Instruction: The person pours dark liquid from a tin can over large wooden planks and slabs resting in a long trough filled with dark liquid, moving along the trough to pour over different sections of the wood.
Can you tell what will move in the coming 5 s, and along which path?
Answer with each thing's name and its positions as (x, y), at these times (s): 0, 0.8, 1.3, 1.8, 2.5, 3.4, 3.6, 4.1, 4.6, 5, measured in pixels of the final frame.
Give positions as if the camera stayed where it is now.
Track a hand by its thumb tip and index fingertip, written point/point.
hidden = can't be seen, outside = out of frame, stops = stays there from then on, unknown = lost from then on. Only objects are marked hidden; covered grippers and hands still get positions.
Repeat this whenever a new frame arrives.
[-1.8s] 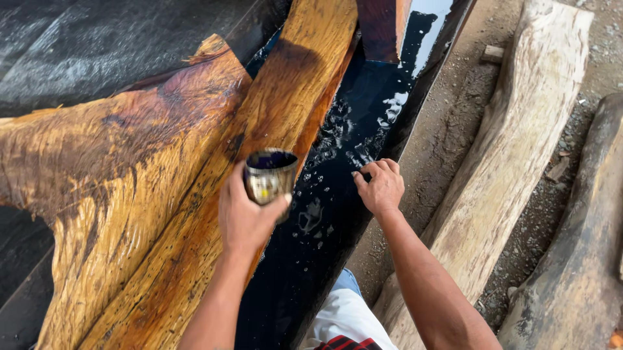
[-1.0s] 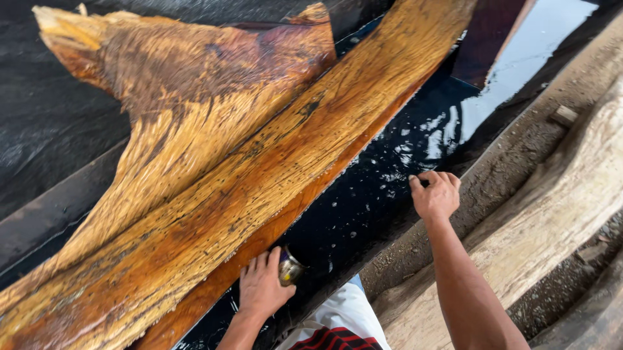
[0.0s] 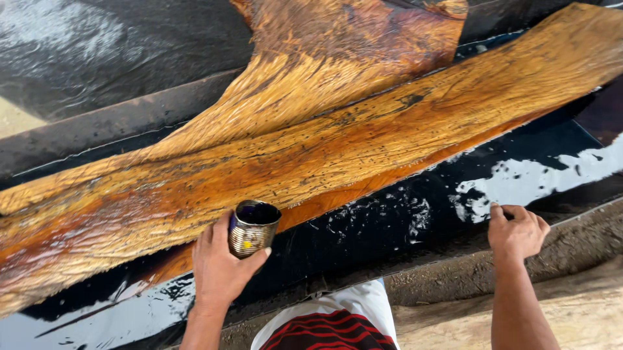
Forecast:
ribbed metal tin can: (253, 229) (225, 232) (251, 221) (277, 211) (300, 193) (308, 241) (316, 241) (371, 223) (410, 135) (425, 125)
left hand: (267, 251)/(228, 209) (239, 255)/(197, 216) (260, 248)/(227, 201) (282, 241)/(259, 187) (302, 222)/(284, 167) (305, 267)/(294, 215) (308, 264)/(304, 219) (368, 244)/(360, 196) (413, 162)/(391, 108) (423, 150)/(413, 95)
right hand: (492, 206)/(502, 212) (490, 202)/(504, 208) (485, 200)/(498, 207) (484, 204)/(495, 209) (484, 206)/(494, 212) (488, 202)/(497, 206) (487, 202)/(498, 207) (493, 193)/(499, 197) (516, 190)/(533, 187) (517, 186)/(531, 183)

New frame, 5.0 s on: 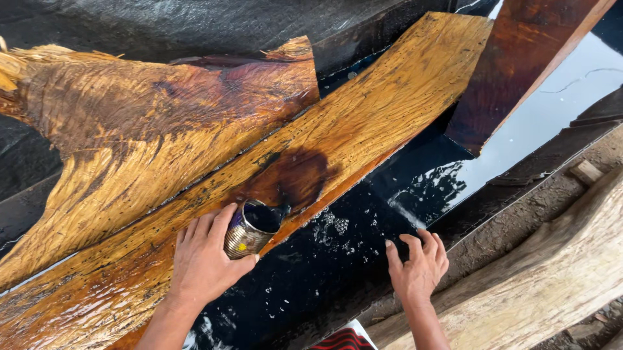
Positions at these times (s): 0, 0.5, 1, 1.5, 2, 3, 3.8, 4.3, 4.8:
ribbed metal tin can: (251, 229) (297, 198) (395, 126) (432, 97) (344, 241) (279, 311) (391, 125) (389, 158) (260, 309)
left hand: (252, 259)/(231, 200) (296, 228)/(283, 168) (387, 154)/(385, 99) (426, 122)/(422, 66) (347, 270)/(319, 208) (276, 340)/(267, 283) (389, 149)/(384, 110) (386, 188)/(372, 133) (273, 321)/(271, 266)
right hand: (389, 244)/(402, 237) (390, 244)/(404, 237) (395, 241)/(406, 237) (394, 243)/(405, 240) (394, 246)/(405, 243) (394, 246)/(406, 243) (390, 244)/(401, 247) stops

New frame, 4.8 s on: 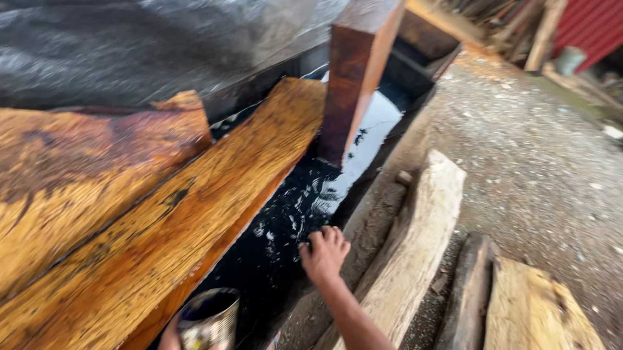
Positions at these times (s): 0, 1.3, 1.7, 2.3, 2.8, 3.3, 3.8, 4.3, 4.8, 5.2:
ribbed metal tin can: (209, 321) (270, 242) (249, 261) (252, 248) (265, 199) (233, 228) (178, 279) (133, 320) (170, 286) (244, 215)
left hand: (227, 321)/(209, 281) outside outside outside outside outside outside outside outside outside
right hand: (303, 245)/(313, 236) (278, 265)/(275, 220) (261, 269)/(235, 245) (259, 263)/(249, 222) (264, 213)/(263, 174) (236, 245)/(226, 205) (193, 297)/(168, 253) (153, 337)/(115, 292) (186, 305)/(161, 255) (249, 233)/(242, 190)

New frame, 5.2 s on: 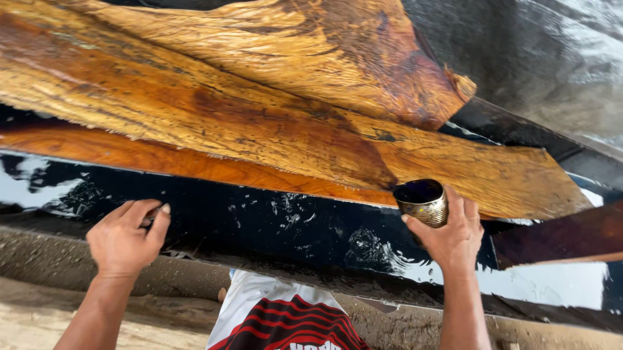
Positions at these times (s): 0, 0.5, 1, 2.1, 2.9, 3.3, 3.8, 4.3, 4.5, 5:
ribbed metal tin can: (422, 204) (470, 211) (410, 197) (493, 237) (350, 232) (338, 228) (281, 166) (244, 149) (269, 132) (360, 47)
left hand: (164, 205)/(156, 205) (163, 209)/(155, 210) (164, 205)/(158, 206) (155, 216)/(150, 213) (165, 208)/(160, 210) stops
right hand: (407, 220)/(446, 188) (451, 226)/(496, 195) (398, 219)/(431, 175) (473, 243)/(529, 228) (346, 250)/(356, 214) (335, 244)/(352, 205) (274, 182)/(291, 132) (233, 162)/(250, 109) (258, 143)/(281, 93) (348, 50)/(379, 17)

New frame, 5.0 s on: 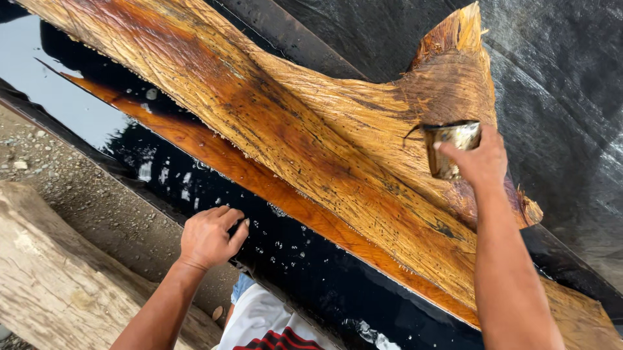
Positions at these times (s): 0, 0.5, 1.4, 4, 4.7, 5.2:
ribbed metal tin can: (452, 149) (445, 103) (380, 74) (432, 303) (493, 123) (504, 84)
left hand: (246, 222)/(241, 219) (246, 222)/(239, 219) (246, 222)/(239, 219) (232, 220)/(225, 215) (247, 226)/(241, 223) (246, 227)/(240, 224)
right hand: (440, 149)/(476, 131) (429, 101)/(463, 77) (367, 83)/(391, 45) (419, 323)/(458, 297) (486, 120)/(525, 107) (494, 80)/(534, 70)

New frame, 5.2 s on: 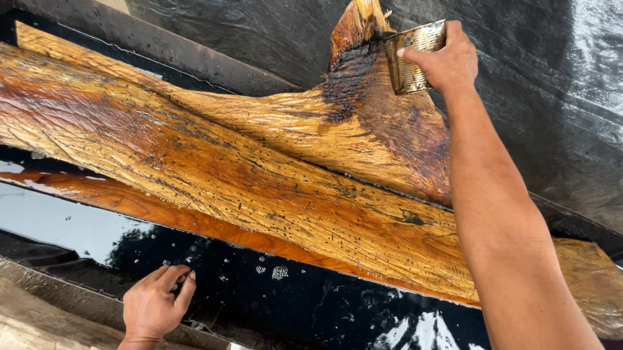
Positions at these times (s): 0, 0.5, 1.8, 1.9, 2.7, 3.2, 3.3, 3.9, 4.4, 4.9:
ribbed metal tin can: (416, 57) (455, 106) (531, 193) (534, 196) (497, 173) (420, 109) (420, 105) (440, 211) (352, 313) (314, 300)
right hand: (404, 56)/(441, 35) (443, 104)/(480, 83) (514, 190)/(559, 177) (516, 191)/(563, 179) (464, 168)/(482, 163) (392, 113)/(421, 94) (398, 112)/(429, 79) (437, 224)/(462, 202) (348, 331)/(359, 281) (309, 321)/(316, 277)

